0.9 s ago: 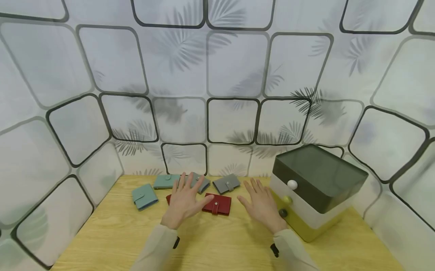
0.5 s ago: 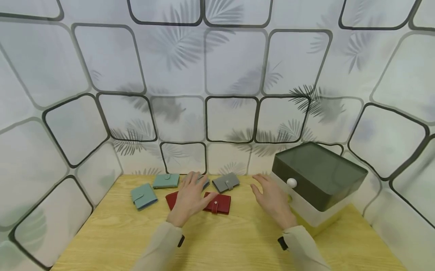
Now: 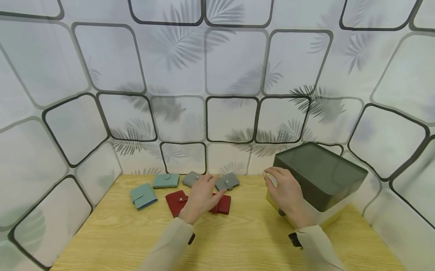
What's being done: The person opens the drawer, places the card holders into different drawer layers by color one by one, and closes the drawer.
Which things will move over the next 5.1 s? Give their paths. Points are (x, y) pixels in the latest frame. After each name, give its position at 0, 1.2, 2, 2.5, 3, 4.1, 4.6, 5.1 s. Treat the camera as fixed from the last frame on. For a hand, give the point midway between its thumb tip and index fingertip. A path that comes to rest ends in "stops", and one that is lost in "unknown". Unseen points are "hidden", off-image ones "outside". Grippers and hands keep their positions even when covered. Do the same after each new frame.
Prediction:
dark green drawer with white knob: (303, 184) (303, 184) (303, 184) (303, 184) (299, 180) (294, 181) (289, 185) (287, 186)
left hand: (223, 183) (251, 186) (275, 187) (288, 184) (295, 184) (289, 185) (280, 189) (275, 191)
right hand: (265, 174) (311, 179) (328, 192) (335, 189) (336, 189) (332, 188) stops

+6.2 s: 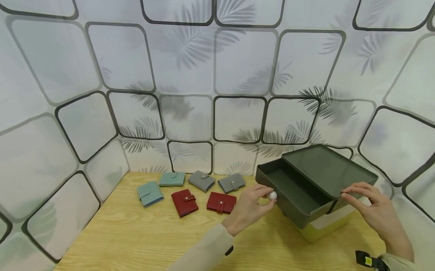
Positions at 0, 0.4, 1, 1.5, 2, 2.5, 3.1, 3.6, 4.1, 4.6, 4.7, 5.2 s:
red card holder: (222, 203) (222, 203) (222, 203) (222, 203) (226, 206) (225, 205) (225, 205) (227, 204) (227, 196) (230, 178) (231, 175) (249, 162)
left hand: (275, 197) (263, 194) (230, 192) (221, 205) (218, 208) (217, 209) (216, 210) (218, 208) (220, 199) (224, 183) (225, 180) (242, 169)

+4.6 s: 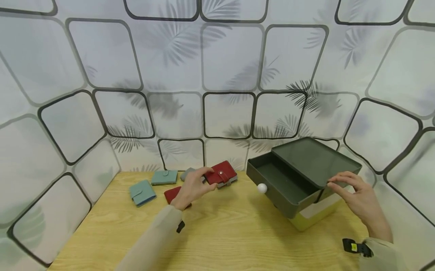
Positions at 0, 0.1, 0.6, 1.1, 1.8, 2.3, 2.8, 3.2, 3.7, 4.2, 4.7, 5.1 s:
red card holder: (221, 173) (222, 170) (238, 157) (252, 158) (265, 166) (269, 168) stops
left hand: (216, 178) (217, 175) (232, 164) (246, 163) (264, 165) (267, 165) (271, 165) (270, 164) (263, 164) (248, 165) (228, 174) (213, 181)

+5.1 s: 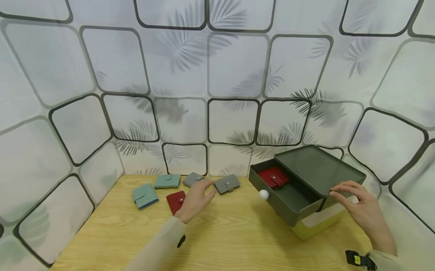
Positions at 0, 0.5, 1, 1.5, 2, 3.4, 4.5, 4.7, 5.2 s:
red card holder: (176, 202) (176, 202) (183, 202) (185, 200) (185, 200) (189, 199) (205, 175) (206, 173) (213, 167)
left hand: (216, 186) (193, 195) (186, 200) (187, 200) (187, 204) (183, 203) (199, 180) (201, 178) (207, 173)

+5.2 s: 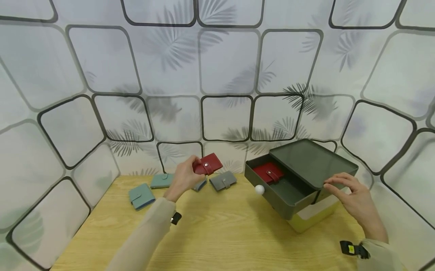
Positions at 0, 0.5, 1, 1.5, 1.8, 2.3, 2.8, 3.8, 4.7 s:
red card holder: (207, 165) (224, 160) (246, 158) (264, 166) (272, 173) (285, 184) (286, 185) (282, 181) (282, 181)
left hand: (202, 170) (219, 165) (239, 163) (257, 167) (265, 172) (279, 181) (276, 177) (264, 165) (259, 181)

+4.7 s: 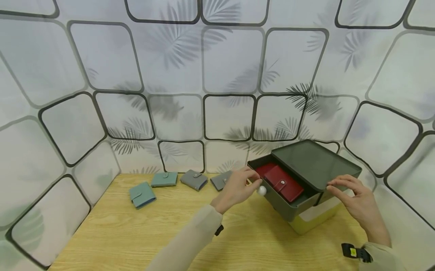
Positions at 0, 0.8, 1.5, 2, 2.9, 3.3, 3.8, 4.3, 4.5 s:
dark green drawer with white knob: (277, 190) (277, 190) (284, 185) (291, 180) (294, 177) stops
left hand: (261, 182) (262, 190) (274, 185) (283, 182) (288, 177) (288, 178) (285, 182) (283, 192) (282, 193)

